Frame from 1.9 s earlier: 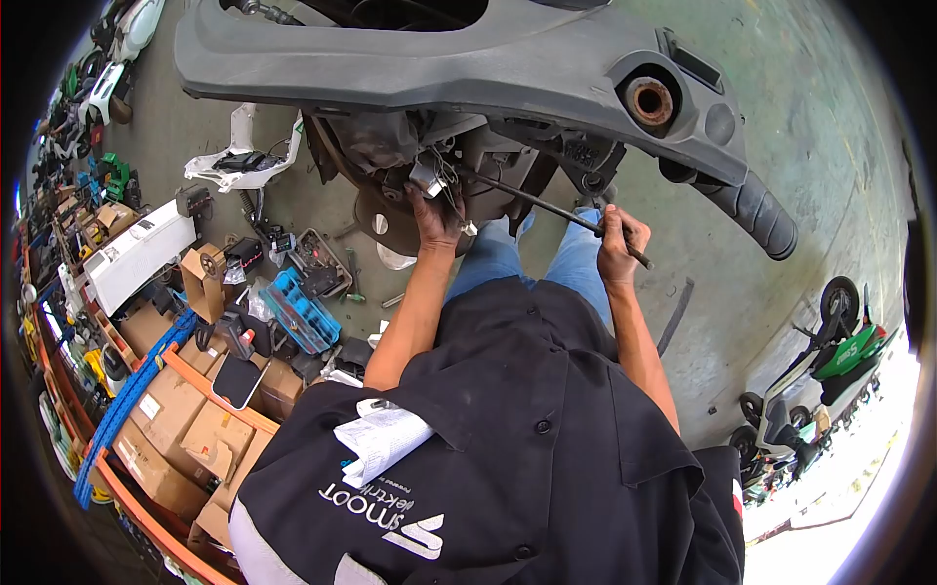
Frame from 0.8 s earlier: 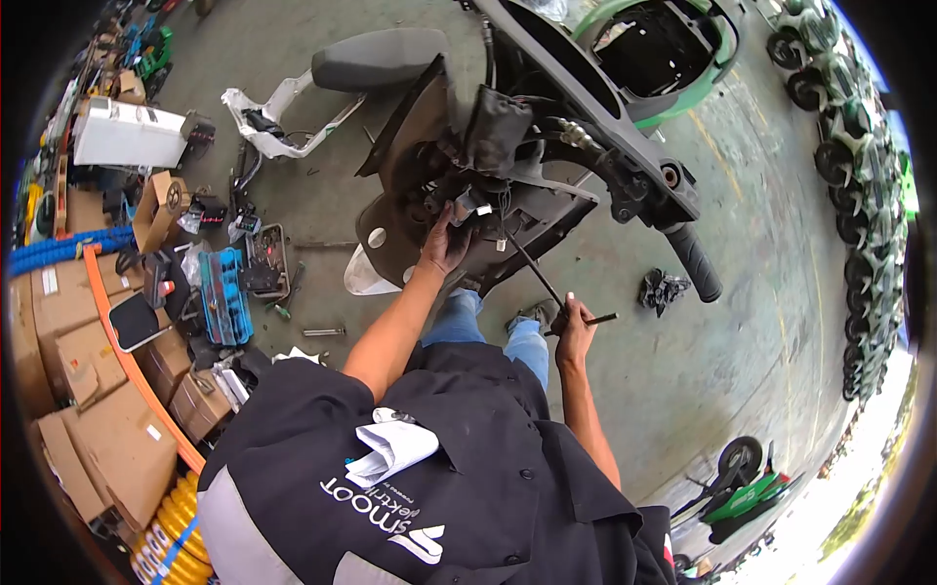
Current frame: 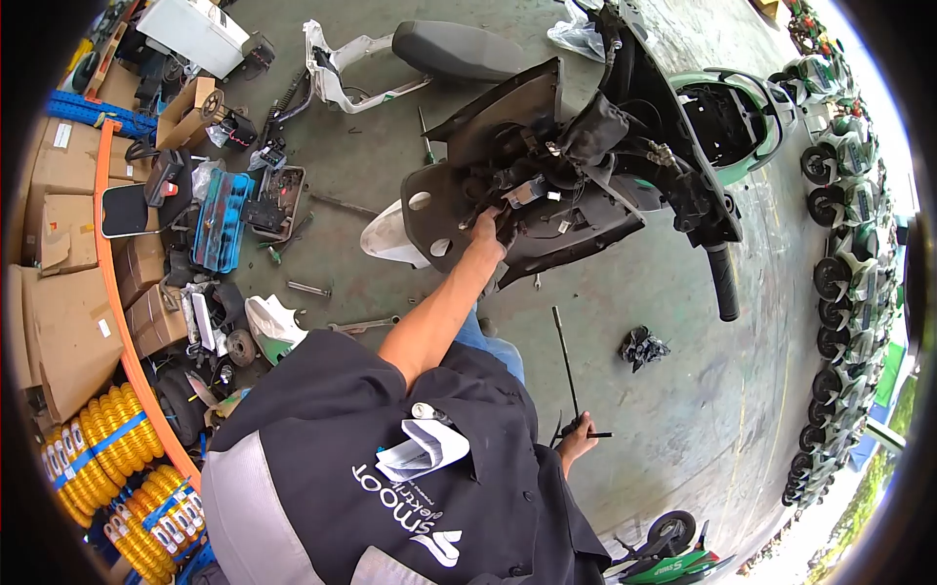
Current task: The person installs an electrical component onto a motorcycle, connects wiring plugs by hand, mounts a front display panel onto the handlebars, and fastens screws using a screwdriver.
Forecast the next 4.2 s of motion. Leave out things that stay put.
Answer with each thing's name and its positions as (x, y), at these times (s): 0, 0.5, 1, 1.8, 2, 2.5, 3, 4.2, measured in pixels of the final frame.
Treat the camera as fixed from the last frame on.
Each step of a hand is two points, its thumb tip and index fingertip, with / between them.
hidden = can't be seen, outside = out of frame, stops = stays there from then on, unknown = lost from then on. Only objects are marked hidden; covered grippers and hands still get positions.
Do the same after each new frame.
black T-handle socket wrench: (568, 374) (554, 409) (537, 416) (305, 239) (273, 233) (268, 211) (286, 185) hidden
left hand: (499, 207)/(502, 207) (458, 231)/(466, 230) (444, 271)/(436, 261) (298, 260)/(295, 252) (275, 245)/(281, 253) (267, 225)/(269, 227) (284, 204)/(286, 202) (588, 217)/(636, 208)
right hand: (590, 413)/(577, 426) (576, 437)/(566, 450) (558, 434)/(553, 444) (350, 255)/(366, 231) (345, 252)/(354, 253) (348, 279)/(352, 282) (417, 304)/(425, 310) (576, 219)/(627, 242)

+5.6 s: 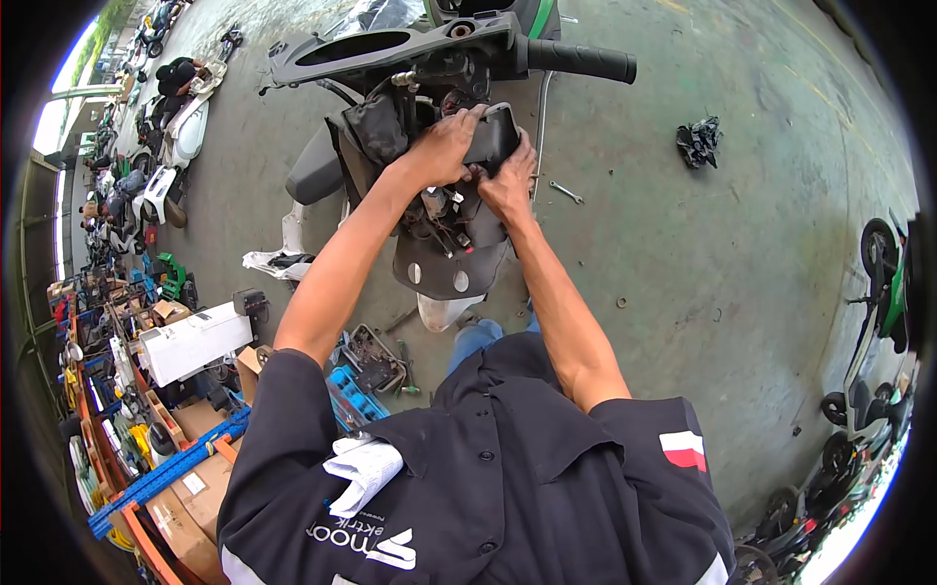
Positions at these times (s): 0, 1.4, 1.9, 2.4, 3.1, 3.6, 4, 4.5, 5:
left hand: (467, 169)/(481, 107) (475, 155)/(477, 115) (484, 129)/(474, 118) (485, 125)/(475, 109) (474, 185)/(469, 170) (464, 283)/(458, 268) (386, 351)/(387, 323) (366, 394)/(372, 396) (362, 349)/(356, 349)
right hand: (476, 171)/(526, 129) (478, 166)/(519, 126) (494, 140)/(487, 144) (512, 121)/(509, 119) (523, 98)/(527, 92) (554, 101)/(564, 89) (381, 340)/(375, 331) (363, 371)/(367, 362) (418, 355)/(421, 351)

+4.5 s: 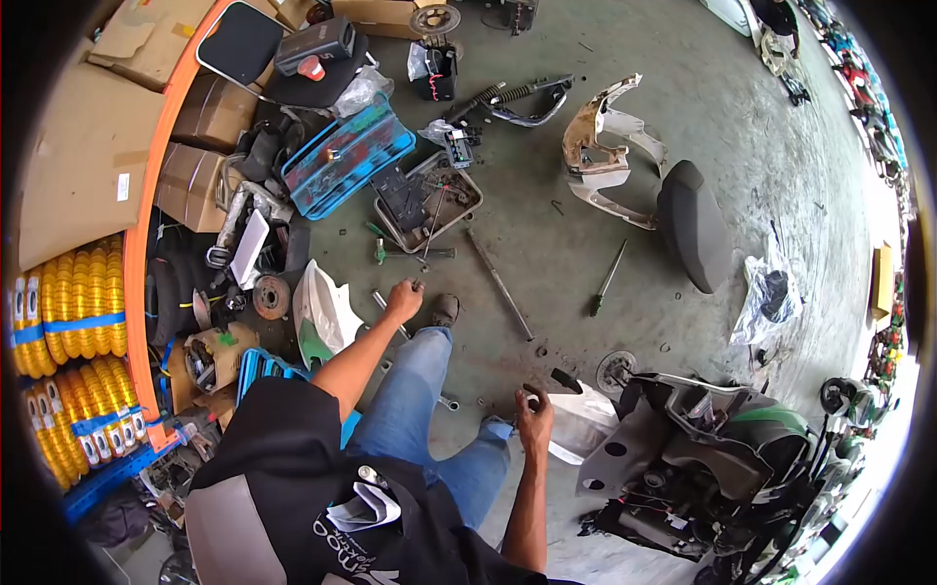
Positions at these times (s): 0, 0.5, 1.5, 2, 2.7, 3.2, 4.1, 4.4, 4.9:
small black component with yellow end: hidden hidden (565, 393) outside hidden hidden hidden hidden hidden
left hand: (423, 286)/(415, 287) (454, 208)/(454, 196) (559, 403)/(566, 388) outside (678, 547)/(670, 538) (682, 551)/(674, 543) (665, 554)/(659, 549) (672, 559)/(669, 553) (660, 556)/(660, 556)
right hand: (520, 395)/(526, 389) (477, 358)/(479, 357) (542, 423)/(567, 411) outside (690, 528)/(690, 520) (691, 520)/(688, 511) (703, 530)/(702, 518) (707, 544)/(715, 525) (692, 538)/(694, 525)

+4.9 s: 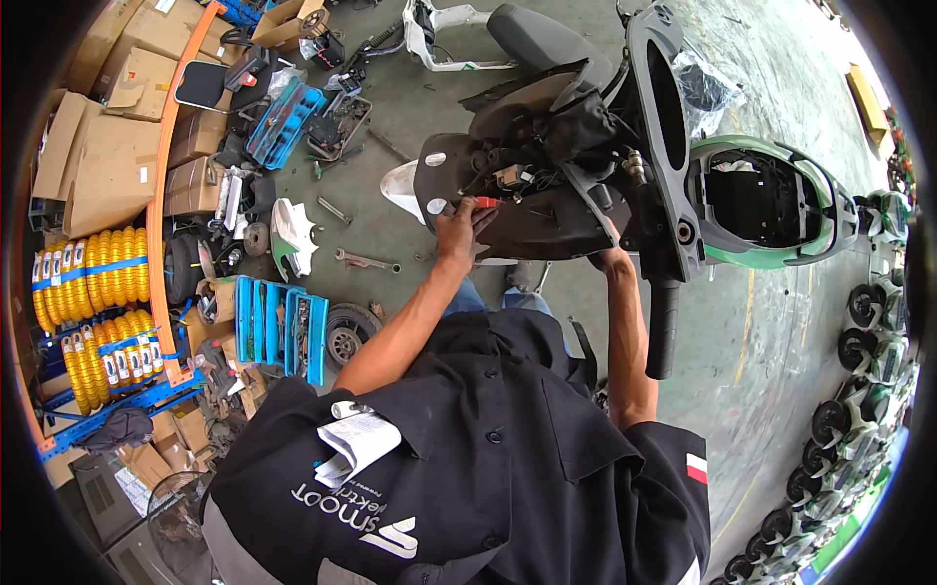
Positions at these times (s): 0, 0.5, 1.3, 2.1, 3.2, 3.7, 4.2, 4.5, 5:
red plug on component lead wire: (485, 202) hidden hidden hidden hidden (475, 227) (484, 203) (492, 213) (484, 211)
left hand: (473, 199)/(479, 203) (522, 209)/(517, 200) (540, 230)/(530, 216) (541, 232)/(537, 215) (541, 230)/(543, 202) (494, 234)/(493, 219) (476, 196)/(468, 174) (459, 198)/(458, 186) (475, 192)/(482, 196)
right hand: (585, 220)/(581, 205) (579, 225)/(571, 207) (603, 228)/(583, 204) (583, 223)/(569, 211) (580, 214)/(566, 203) (606, 252)/(604, 248) (494, 229)/(495, 206) (499, 228)/(499, 214) (482, 221)/(489, 213)

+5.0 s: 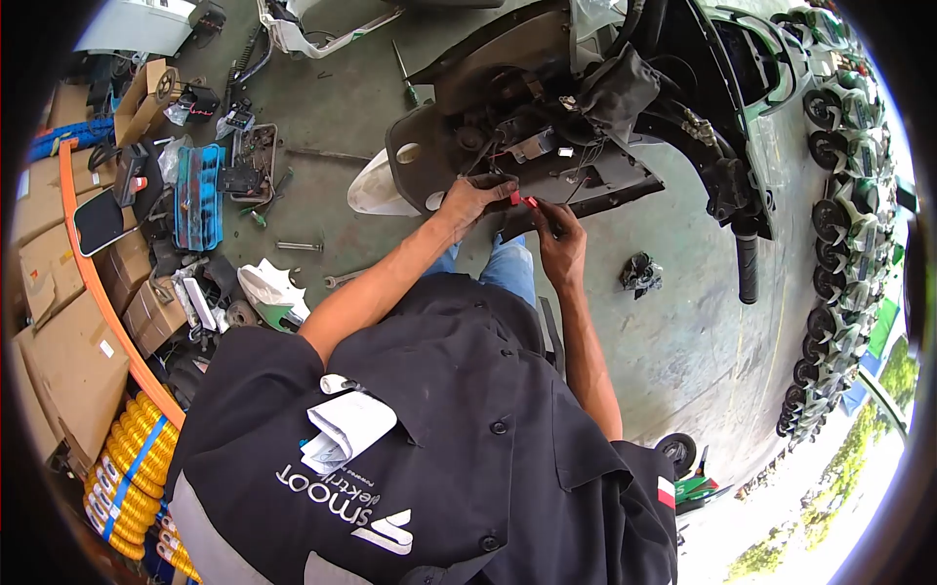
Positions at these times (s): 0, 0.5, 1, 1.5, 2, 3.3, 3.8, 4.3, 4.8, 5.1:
wiring harness plug: (514, 196) (516, 187) (518, 187) (516, 190) (517, 191) (516, 189) (523, 183) (527, 182) (515, 193) (517, 193)
left hand: (514, 187)/(516, 185) (511, 176)/(510, 177) (516, 183)/(512, 182) (513, 180)/(510, 182) (516, 181)/(512, 183) (518, 177)/(516, 175) (522, 171)/(522, 175) (530, 177)/(533, 181) (528, 198)/(525, 193) (524, 198)/(523, 195)
right hand: (536, 215)/(536, 203) (532, 214)/(538, 204) (526, 210)/(531, 202) (532, 211)/(537, 202) (536, 210)/(538, 201) (542, 197)/(541, 192) (523, 204)/(537, 186) (534, 205)/(545, 188) (538, 219)/(537, 194) (538, 218)/(538, 197)

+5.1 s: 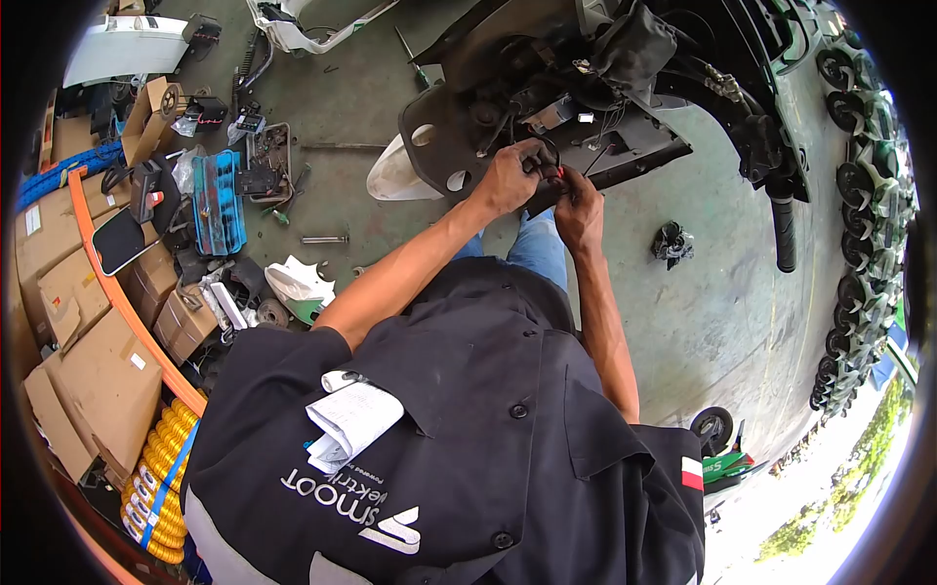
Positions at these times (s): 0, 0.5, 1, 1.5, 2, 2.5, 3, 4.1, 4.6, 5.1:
wiring harness plug: (539, 165) (508, 183) (513, 161) (517, 167) (529, 168) (514, 134) (517, 143) (524, 147) stops
left hand: (547, 170)/(545, 167) (518, 183)/(524, 176) (522, 160)/(520, 162) (516, 159)/(517, 161) (502, 97)/(488, 100) (553, 9)/(551, 4) (554, 12)/(552, 11) stops
right hand: (563, 189)/(561, 167) (560, 196)/(556, 176) (531, 220)/(531, 201) (514, 171)/(515, 161) (525, 165)/(533, 157) (530, 133)/(530, 125) (534, 137)/(537, 129) (533, 140)/(531, 136) (535, 142)/(525, 142) (544, 140)/(548, 139)

